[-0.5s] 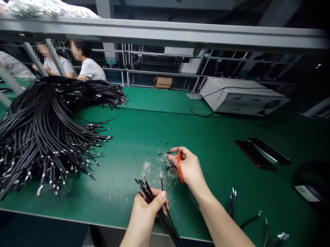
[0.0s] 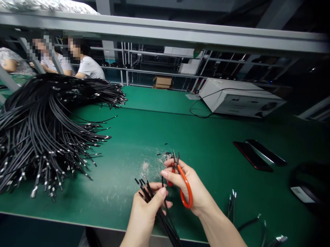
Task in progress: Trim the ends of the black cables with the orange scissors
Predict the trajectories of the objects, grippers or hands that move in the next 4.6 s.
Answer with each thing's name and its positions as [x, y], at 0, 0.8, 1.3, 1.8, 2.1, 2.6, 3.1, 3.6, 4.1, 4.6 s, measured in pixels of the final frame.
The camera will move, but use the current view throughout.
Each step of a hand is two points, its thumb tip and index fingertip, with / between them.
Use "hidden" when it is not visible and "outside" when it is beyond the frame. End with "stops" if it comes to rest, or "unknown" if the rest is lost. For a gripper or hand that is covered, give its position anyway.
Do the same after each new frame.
orange-handled scissors: [180, 178] [181, 186] [177, 188] [185, 190] [179, 193] [178, 187] [178, 186] [180, 182] stops
left hand: [167, 186]/[163, 185] [167, 186]/[162, 190] [166, 185]/[161, 185] [164, 185]/[160, 183] [164, 185]/[163, 186] [165, 184]/[163, 185] [163, 181]/[163, 182] [167, 186]/[164, 187] [167, 187]/[169, 193] [168, 185]/[170, 190]
right hand: [164, 171]/[166, 164] [166, 173]/[170, 166] [164, 174]/[166, 169] [170, 184]/[171, 174] [166, 194]/[177, 187] [170, 185]/[177, 183] [171, 183]/[178, 180] [163, 175]/[164, 180] [165, 178]/[166, 182] [164, 175]/[165, 178]

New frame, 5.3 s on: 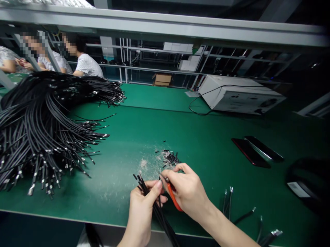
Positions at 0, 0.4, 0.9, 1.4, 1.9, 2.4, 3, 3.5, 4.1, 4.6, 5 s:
orange-handled scissors: [171, 191] [177, 191] [176, 184] [177, 183] [199, 181] [185, 177] [172, 173] [168, 192] [177, 191] [177, 186] [176, 185]
small bunch of black cables: [155, 207] [154, 207] [155, 207] [155, 206] [161, 206] [162, 208] [155, 211] [155, 211] [154, 213] stops
single black cable: [160, 202] [160, 201] [161, 202] [161, 201] [186, 197] hidden hidden [202, 178] stops
single black cable: hidden hidden hidden hidden hidden [170, 205] [162, 204] [164, 208] [164, 207] stops
left hand: [162, 181]/[162, 184] [161, 182]/[162, 186] [163, 182]/[162, 186] [163, 179]/[162, 183] [168, 186]/[166, 183] [166, 185]/[163, 187] [164, 185]/[163, 187] [165, 184]/[166, 193] [163, 184]/[164, 187] [164, 184]/[165, 187] [163, 183]/[164, 185]
right hand: [164, 179]/[161, 180] [166, 185]/[174, 180] [168, 183]/[176, 179] [167, 180]/[178, 177] [173, 168]/[173, 177] unknown

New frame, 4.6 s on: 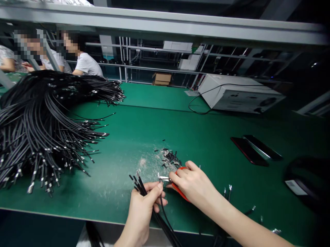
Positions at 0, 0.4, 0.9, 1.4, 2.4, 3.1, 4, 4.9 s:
orange-handled scissors: [176, 185] [175, 183] [179, 178] [179, 181] [178, 189] [176, 183] [178, 180] [183, 181]
right hand: [170, 179]/[175, 180] [173, 175]/[176, 180] [164, 171]/[164, 175] [162, 172]/[161, 179] [167, 186]/[175, 181] [169, 178]/[176, 178] [159, 174]/[161, 180] [163, 176]/[165, 182]

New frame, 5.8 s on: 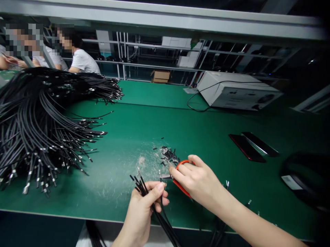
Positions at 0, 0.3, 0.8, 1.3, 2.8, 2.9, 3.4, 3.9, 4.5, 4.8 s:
orange-handled scissors: [178, 178] [178, 180] [213, 182] hidden [174, 181] [173, 180] [177, 175] [179, 178] [186, 173] [184, 188]
small bunch of black cables: [153, 207] [153, 207] [159, 203] [161, 204] [155, 202] [154, 202] [155, 200] [156, 205] [158, 208] [155, 204]
single black cable: [162, 202] [162, 203] [202, 195] hidden [210, 182] stops
single black cable: hidden hidden hidden [164, 197] [161, 199] [160, 199] [161, 197] [161, 199] [167, 207] [161, 202]
left hand: [164, 182]/[165, 185] [164, 184]/[165, 187] [166, 184]/[167, 181] [163, 178]/[162, 179] [160, 178]/[160, 176] [159, 177]/[159, 175] [159, 176]/[159, 173] [162, 181]/[166, 180] [169, 185]/[168, 189] [163, 179]/[162, 183]
right hand: [178, 170]/[172, 170] [177, 171]/[176, 174] [203, 170]/[206, 178] unknown

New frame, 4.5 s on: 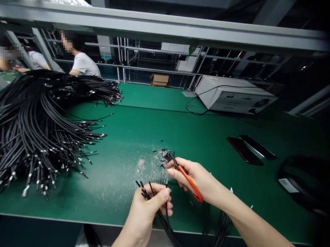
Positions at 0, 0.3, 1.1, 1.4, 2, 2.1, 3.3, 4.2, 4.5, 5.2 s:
orange-handled scissors: [185, 176] [183, 190] [178, 185] [179, 180] [184, 186] [182, 189] [181, 177] [177, 187] stops
single black cable: [167, 209] [161, 205] [162, 204] [164, 204] [161, 201] [161, 201] [163, 201] [165, 204] [165, 203] [163, 205]
left hand: [169, 188]/[168, 191] [163, 181]/[162, 186] [165, 182]/[163, 185] [166, 180]/[164, 183] [163, 181]/[161, 182] [163, 181]/[161, 182] [166, 181]/[163, 180] [167, 184]/[164, 182] [166, 185]/[163, 182] [164, 186]/[165, 184]
right hand: [169, 173]/[168, 173] [176, 183]/[181, 184] [179, 175]/[181, 183] [164, 170]/[166, 178] [170, 181]/[174, 179] [170, 185]/[175, 182] [166, 171]/[168, 177] [163, 176]/[172, 187] [161, 176]/[164, 184] [174, 176]/[175, 180]

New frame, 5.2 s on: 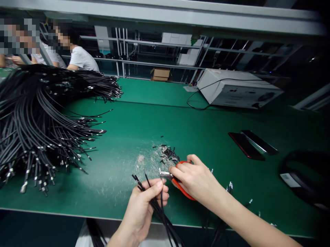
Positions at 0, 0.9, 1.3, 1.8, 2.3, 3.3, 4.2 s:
orange-handled scissors: [177, 180] [177, 183] [224, 187] [174, 178] [166, 189] [174, 180] [171, 175]
single black cable: [162, 201] [166, 200] [215, 205] [213, 184] stops
left hand: [163, 181]/[164, 180] [167, 183]/[167, 180] [161, 180]/[161, 177] [163, 180]/[161, 181] [164, 182]/[161, 184] [163, 179]/[160, 181] [159, 175]/[160, 178]
right hand: [174, 171]/[175, 175] [164, 173]/[165, 180] [217, 174]/[227, 184] [153, 171]/[158, 177] [162, 179]/[159, 179] [169, 175]/[176, 175] [156, 167]/[157, 174]

